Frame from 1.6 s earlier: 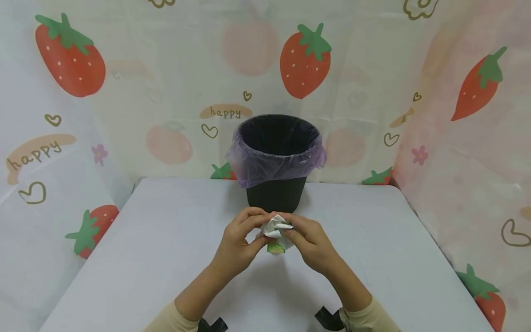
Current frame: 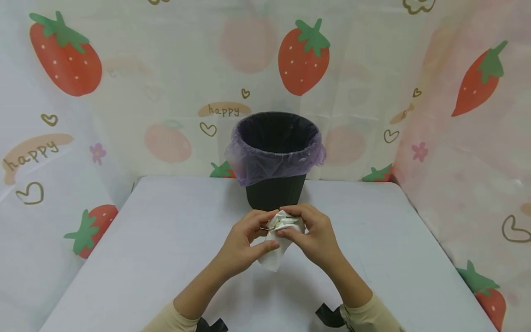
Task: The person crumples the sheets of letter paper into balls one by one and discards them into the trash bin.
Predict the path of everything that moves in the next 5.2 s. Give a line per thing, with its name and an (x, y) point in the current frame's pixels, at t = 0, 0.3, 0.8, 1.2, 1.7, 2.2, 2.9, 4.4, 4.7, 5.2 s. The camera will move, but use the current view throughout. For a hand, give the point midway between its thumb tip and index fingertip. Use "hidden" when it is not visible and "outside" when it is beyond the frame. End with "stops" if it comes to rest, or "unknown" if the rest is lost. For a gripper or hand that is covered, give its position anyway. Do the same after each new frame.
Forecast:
crumpled white letter paper: (279, 236) (276, 239) (282, 234) (282, 235) (276, 237) (269, 231) (277, 230) (270, 233) (273, 231) (275, 228)
left hand: (275, 224) (273, 229) (268, 223) (272, 227) (273, 227) (260, 221) (268, 224) (265, 220) (267, 222) (271, 227)
right hand: (275, 219) (272, 226) (284, 218) (280, 220) (272, 223) (263, 229) (279, 220) (270, 230) (268, 228) (272, 224)

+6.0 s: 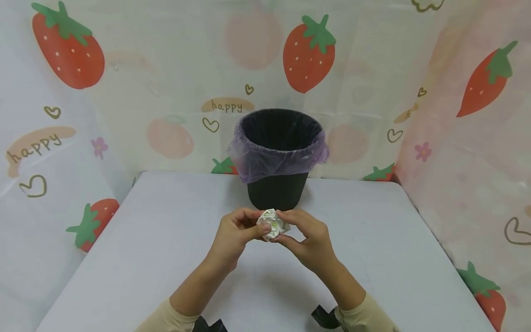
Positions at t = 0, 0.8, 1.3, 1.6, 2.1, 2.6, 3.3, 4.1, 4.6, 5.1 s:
crumpled white letter paper: (272, 224) (276, 220) (280, 215) (283, 212) (284, 211) (286, 210) (300, 179) (301, 120) (300, 93) (291, 85)
left hand: (266, 218) (267, 215) (252, 186) (245, 154) (248, 134) (249, 135) unknown
right hand: (272, 222) (275, 218) (280, 213) (283, 211) (285, 211) (288, 209) (300, 179) (300, 122) (297, 98) (290, 89)

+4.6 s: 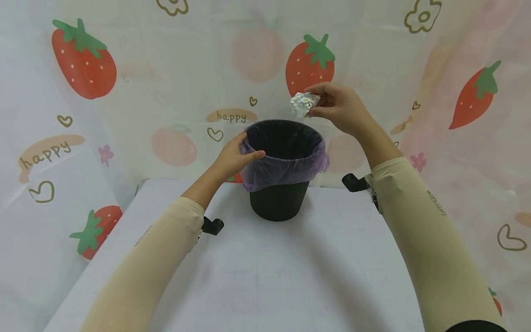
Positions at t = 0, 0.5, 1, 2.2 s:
crumpled white letter paper: (303, 104) (294, 97) (289, 98) hidden
right hand: (300, 109) (293, 100) (288, 101) (290, 109)

